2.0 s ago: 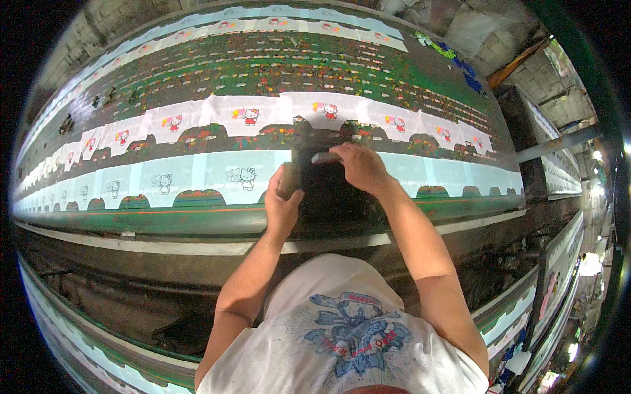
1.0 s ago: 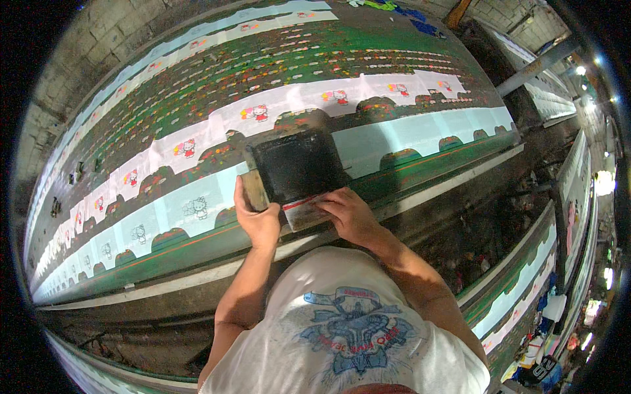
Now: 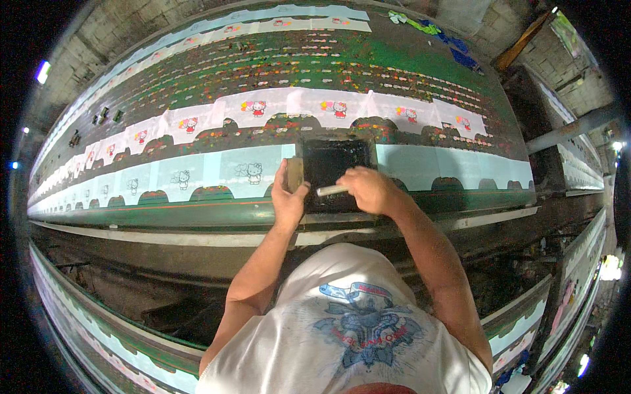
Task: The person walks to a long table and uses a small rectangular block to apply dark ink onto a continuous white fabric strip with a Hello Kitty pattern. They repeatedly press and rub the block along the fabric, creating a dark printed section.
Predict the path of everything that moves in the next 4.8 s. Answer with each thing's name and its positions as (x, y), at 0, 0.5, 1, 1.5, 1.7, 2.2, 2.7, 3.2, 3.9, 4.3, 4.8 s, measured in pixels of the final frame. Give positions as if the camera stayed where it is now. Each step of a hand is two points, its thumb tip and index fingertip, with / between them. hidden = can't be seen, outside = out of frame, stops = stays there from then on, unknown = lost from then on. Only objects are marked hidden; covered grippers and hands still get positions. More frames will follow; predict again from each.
wooden screen-printing frame with black ink: (337, 175) (338, 180) (336, 177) (385, 171) (407, 175) (410, 175) (414, 179) (413, 174) (445, 172) (465, 177) (463, 177)
metal squeegee with red stripe: (337, 188) (334, 172) (335, 214) (387, 210) (409, 210) (417, 206) (412, 154) (415, 197) (452, 203) (472, 204) (470, 185)
left hand: (305, 187)/(285, 159) (303, 186)/(287, 161) (306, 192)/(285, 161) (353, 187)/(332, 154) (378, 190)/(357, 158) (386, 190)/(363, 160) (385, 184)/(368, 161) (386, 186)/(369, 161) (425, 189)/(408, 159) (446, 192)/(430, 164) (446, 185)/(430, 163)
right hand: (354, 193)/(344, 187) (352, 178)/(334, 168) (342, 233)/(335, 216) (416, 214)/(418, 202) (439, 215)/(441, 203) (426, 217)/(417, 207) (423, 156)/(415, 149) (427, 208)/(415, 195) (460, 212)/(458, 202) (480, 212)/(476, 202) (481, 185)/(473, 181)

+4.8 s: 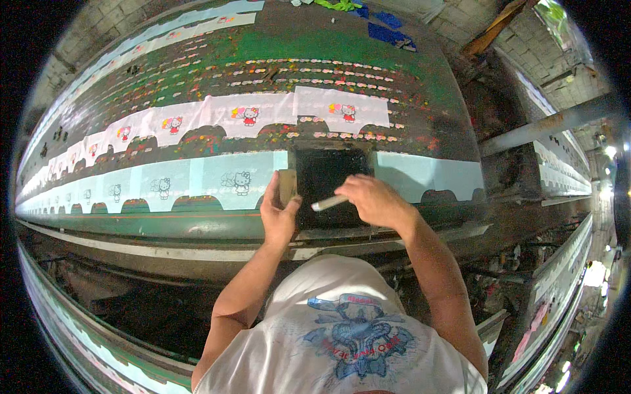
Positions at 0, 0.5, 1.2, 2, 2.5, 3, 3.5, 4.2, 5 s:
wooden screen-printing frame with black ink: (331, 187) (332, 189) (338, 190) (402, 190) (406, 190) (404, 187) (417, 186) (461, 188) (462, 191)
metal squeegee with red stripe: (333, 201) (329, 191) (340, 230) (408, 225) (403, 161) (408, 212) (420, 222) (461, 218) (460, 167)
left hand: (297, 200)/(277, 172) (297, 203)/(278, 175) (305, 211)/(278, 172) (379, 207)/(354, 173) (373, 197)/(357, 170) (379, 197)/(360, 171) (389, 208)/(372, 170) (443, 205)/(429, 176) (442, 204)/(426, 175)
right hand: (355, 200)/(340, 194) (351, 201)/(331, 187) (380, 232)/(382, 219) (415, 233)/(407, 220) (417, 167)/(405, 158) (419, 221)/(408, 208) (442, 225)/(445, 211) (469, 230)/(465, 220) (470, 170)/(462, 163)

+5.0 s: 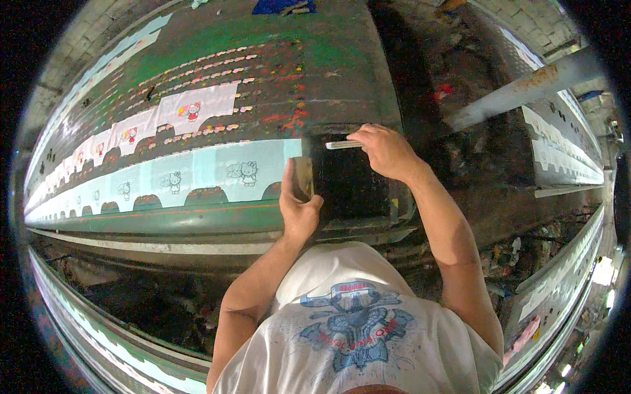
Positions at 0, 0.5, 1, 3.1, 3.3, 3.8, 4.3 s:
wooden screen-printing frame with black ink: (355, 177) (345, 173) (339, 168) (179, 385) outside outside outside
metal squeegee with red stripe: (347, 144) (349, 202) (356, 225) (177, 362) (179, 373) (198, 393) outside
left hand: (316, 198)/(289, 161) (311, 197)/(285, 161) (307, 198)/(272, 161) (201, 391)/outside outside outside outside
right hand: (367, 146)/(352, 137) (359, 213)/(346, 197) (367, 236)/(352, 226) (145, 345)/(147, 347) (149, 361)/(153, 367) (170, 389)/outside outside

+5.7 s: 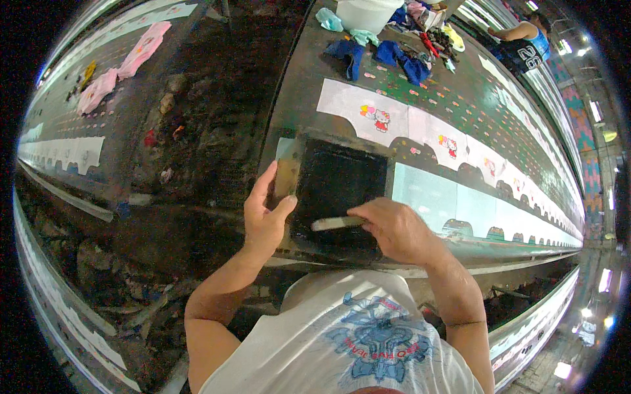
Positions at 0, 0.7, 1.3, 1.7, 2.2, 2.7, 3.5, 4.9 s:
wooden screen-printing frame with black ink: (338, 199) (342, 192) (369, 194) (430, 212) (433, 213) (433, 216) (428, 214) (475, 222)
metal squeegee with red stripe: (341, 223) (330, 223) (366, 242) (424, 250) (430, 250) (432, 199) (423, 252) (477, 251)
left hand: (294, 200)/(277, 163) (292, 198)/(276, 161) (323, 215)/(301, 161) (397, 228)/(384, 181) (401, 224)/(388, 180) (402, 215)/(389, 181) (403, 219)/(387, 182) (458, 229)/(450, 198)
right hand: (369, 228)/(353, 211) (355, 238)/(336, 219) (381, 256)/(380, 242) (437, 262)/(437, 252) (437, 261)/(436, 249) (447, 208)/(437, 195) (424, 273)/(426, 254) (485, 258)/(482, 247)

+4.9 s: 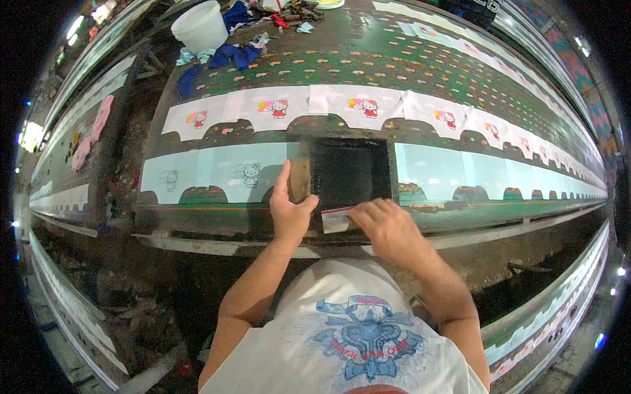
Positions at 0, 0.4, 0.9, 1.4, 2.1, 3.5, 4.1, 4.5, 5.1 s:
wooden screen-printing frame with black ink: (349, 181) (350, 185) (350, 181) (357, 181) (437, 186) (440, 185) (468, 181) (495, 189) (490, 188)
metal squeegee with red stripe: (344, 220) (348, 146) (345, 217) (358, 227) (444, 222) (439, 222) (467, 218) (494, 218) (497, 202)
left hand: (314, 196)/(290, 162) (309, 192)/(292, 159) (310, 194)/(291, 163) (317, 204)/(289, 163) (407, 201)/(386, 164) (412, 195)/(389, 165) (440, 202)/(423, 162) (471, 201)/(458, 169) (473, 195)/(457, 169)
right hand: (369, 230)/(353, 213) (371, 151)/(355, 139) (364, 232)/(348, 213) (400, 238)/(404, 227) (460, 242)/(463, 230) (447, 237)/(441, 220) (486, 231)/(490, 221) (514, 228)/(518, 219) (508, 205)/(503, 197)

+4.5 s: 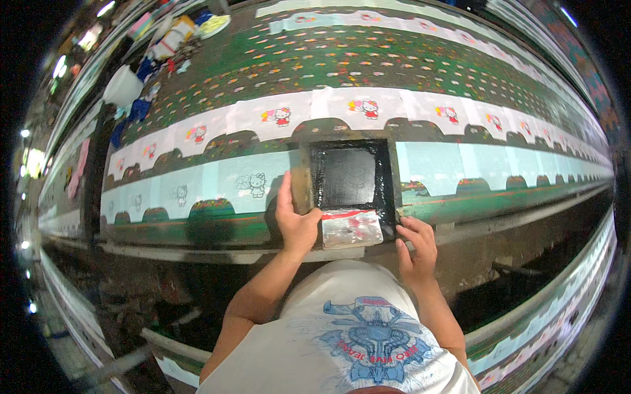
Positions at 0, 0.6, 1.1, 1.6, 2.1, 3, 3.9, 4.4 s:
wooden screen-printing frame with black ink: (350, 188) (355, 186) (354, 186) (355, 185) (403, 178) (438, 179) (437, 179) (461, 175)
metal squeegee with red stripe: (351, 228) (354, 206) (348, 187) (352, 228) (407, 221) (447, 212) (445, 211) (465, 214)
left hand: (316, 207)/(288, 171) (318, 199)/(294, 171) (318, 201)/(296, 172) (323, 206)/(295, 172) (370, 203)/(342, 163) (413, 198)/(386, 164) (413, 195)/(388, 166) (430, 199)/(413, 162)
right hand: (398, 240)/(400, 227) (381, 208)/(368, 198) (372, 197)/(351, 182) (370, 248)/(365, 230) (441, 234)/(445, 219) (463, 215)/(451, 204) (457, 223)/(446, 207) (488, 224)/(492, 213)

